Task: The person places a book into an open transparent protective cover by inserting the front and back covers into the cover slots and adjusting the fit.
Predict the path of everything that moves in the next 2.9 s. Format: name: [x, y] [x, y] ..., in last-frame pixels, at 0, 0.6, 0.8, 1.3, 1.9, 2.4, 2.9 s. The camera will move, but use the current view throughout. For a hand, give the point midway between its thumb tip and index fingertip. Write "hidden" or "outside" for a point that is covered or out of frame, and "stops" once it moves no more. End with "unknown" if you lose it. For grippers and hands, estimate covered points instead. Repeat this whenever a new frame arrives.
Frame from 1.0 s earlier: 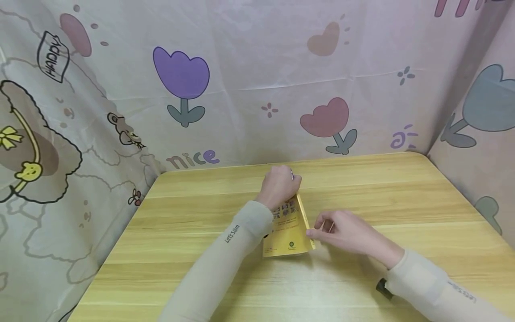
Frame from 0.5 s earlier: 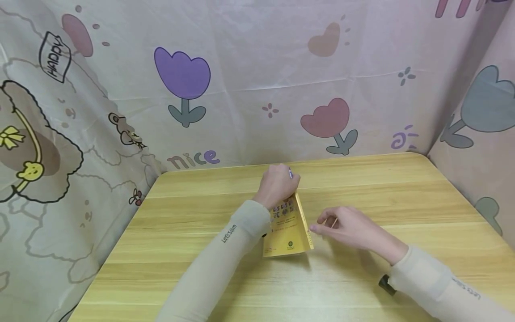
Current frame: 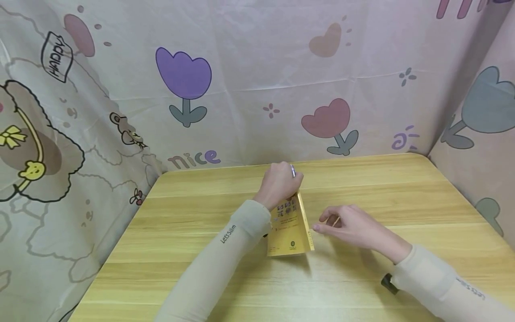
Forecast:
yellow book in transparent cover: [290, 221] [295, 220] [298, 220] [305, 217] [322, 203] [319, 202] [297, 218]
left hand: [288, 181] [293, 180] [295, 180] [299, 176] [297, 163] [282, 175] [272, 187]
right hand: [313, 228] [320, 221] [324, 217] [330, 207] [346, 191] [350, 191] [346, 195]

